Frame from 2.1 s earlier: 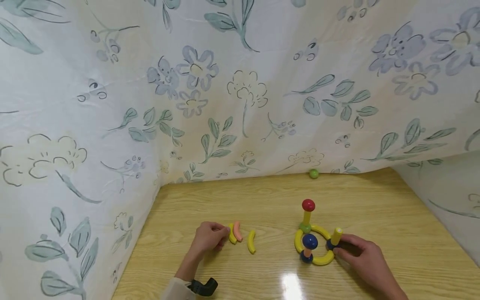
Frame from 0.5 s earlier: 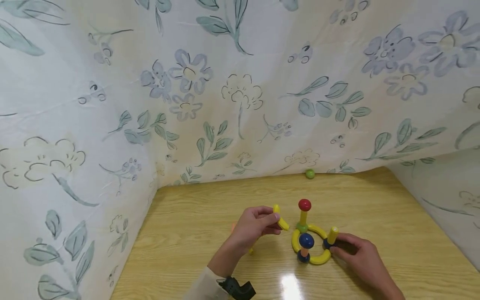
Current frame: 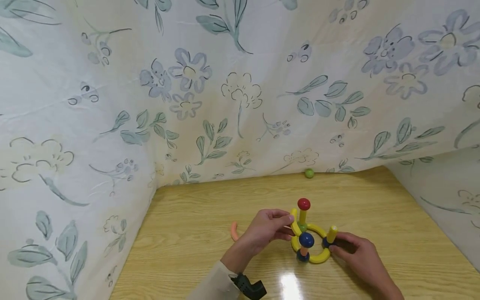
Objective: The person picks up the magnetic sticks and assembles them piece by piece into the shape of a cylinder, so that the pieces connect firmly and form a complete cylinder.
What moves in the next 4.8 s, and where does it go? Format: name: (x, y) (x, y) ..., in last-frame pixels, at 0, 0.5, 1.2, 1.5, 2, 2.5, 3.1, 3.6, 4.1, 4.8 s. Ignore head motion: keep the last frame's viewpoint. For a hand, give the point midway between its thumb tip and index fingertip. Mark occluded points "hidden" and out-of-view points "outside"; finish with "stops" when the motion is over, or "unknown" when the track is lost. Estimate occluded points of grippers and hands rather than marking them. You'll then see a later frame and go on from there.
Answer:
yellow curved magnetic stick: (294, 223) (298, 222) (298, 219) (297, 220) (296, 221) (298, 220) (300, 228) (308, 235) (323, 241) (332, 243)
left hand: (296, 219) (301, 217) (298, 215) (296, 216) (305, 227) (306, 226) (299, 229) (300, 238) (303, 255) (280, 234)

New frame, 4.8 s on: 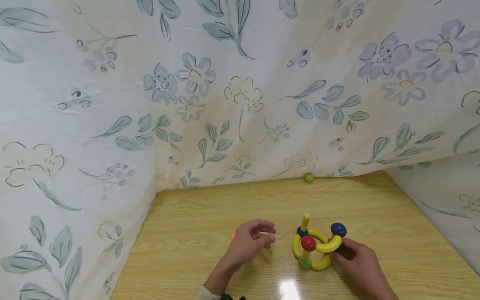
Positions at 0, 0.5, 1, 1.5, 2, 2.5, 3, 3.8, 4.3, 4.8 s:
magnetic stick structure with yellow ring base: (313, 246) (313, 250) (311, 249) (311, 248) (318, 255) stops
yellow curved magnetic stick: (330, 247) (330, 252) (329, 251) (327, 250) (334, 259) stops
green magnetic ball: (308, 178) (308, 178) (308, 178) (308, 178) (312, 180) (310, 187) (303, 192) (310, 209) stops
left hand: (277, 233) (268, 195) (296, 180) (308, 178) (316, 182) (314, 189) (309, 195) (317, 213) stops
right hand: (334, 248) (333, 253) (330, 251) (330, 250) (338, 258) stops

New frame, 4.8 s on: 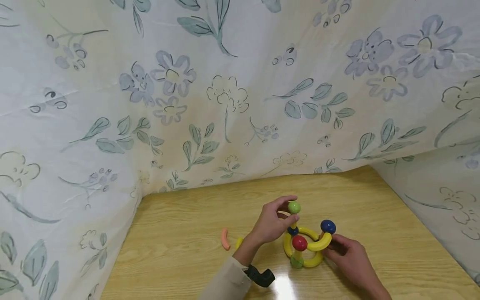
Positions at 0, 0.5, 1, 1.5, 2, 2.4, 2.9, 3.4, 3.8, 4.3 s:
magnetic stick structure with yellow ring base: (304, 244) (306, 246) (305, 246) (293, 240) (290, 241) (290, 240) (293, 239) stops
yellow curved magnetic stick: (321, 244) (322, 246) (323, 245) (314, 231) (311, 227) (310, 220) (312, 217) stops
green magnetic ball: (294, 207) (294, 209) (292, 210) (272, 216) (267, 226) (269, 230) (275, 231) (278, 228) stops
left hand: (301, 208) (299, 229) (295, 234) (279, 237) (276, 246) (277, 251) (282, 251) (282, 250) (280, 251) (239, 244)
right hand: (323, 244) (324, 245) (323, 243) (311, 234) (308, 260) (308, 255) stops

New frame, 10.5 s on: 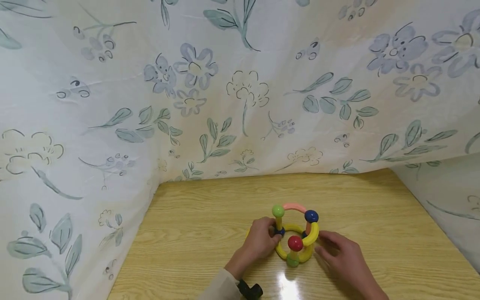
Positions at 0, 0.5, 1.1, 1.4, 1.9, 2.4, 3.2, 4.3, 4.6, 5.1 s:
magnetic stick structure with yellow ring base: (295, 238) (295, 239) (295, 239) (294, 240) (293, 240) (293, 240) (293, 240) (292, 248) stops
yellow curved magnetic stick: (313, 236) (308, 242) (308, 243) (306, 246) (303, 247) (303, 247) (303, 247) (301, 255) (302, 253) (302, 250)
pink curved magnetic stick: (295, 207) (301, 209) (302, 210) (302, 212) (303, 213) (303, 214) (303, 213) (303, 220) stops
yellow curved magnetic stick: (249, 239) (249, 239) (249, 239) (249, 239) (249, 239) (249, 239) (249, 240) (263, 233) (269, 229) (273, 226)
left hand: (283, 232) (285, 231) (277, 228) (254, 223) (221, 227) (235, 233) (251, 243) (271, 229) (276, 227) (280, 222)
right hand: (318, 241) (313, 244) (312, 246) (311, 249) (311, 252) (309, 252) (308, 251) (307, 261) stops

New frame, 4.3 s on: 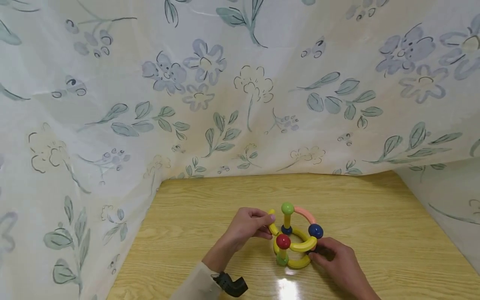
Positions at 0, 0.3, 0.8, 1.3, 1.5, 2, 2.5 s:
magnetic stick structure with yellow ring base: (295, 239) (296, 238) (297, 236) (296, 235) (297, 235) (274, 227) (271, 223)
yellow curved magnetic stick: (305, 246) (305, 244) (306, 241) (305, 241) (305, 242) (276, 230) (274, 226)
green magnetic ball: (287, 208) (289, 206) (289, 205) (290, 205) (290, 206) (269, 198) (266, 194)
pink curved magnetic stick: (306, 212) (307, 212) (307, 210) (308, 210) (308, 210) (285, 203) (281, 199)
yellow curved magnetic stick: (271, 223) (276, 219) (279, 217) (279, 216) (279, 216) (258, 206) (254, 203)
left hand: (276, 220) (282, 219) (285, 214) (280, 228) (290, 247) (270, 242) (267, 242)
right hand: (311, 251) (312, 249) (312, 248) (312, 249) (307, 250) (288, 248) (283, 242)

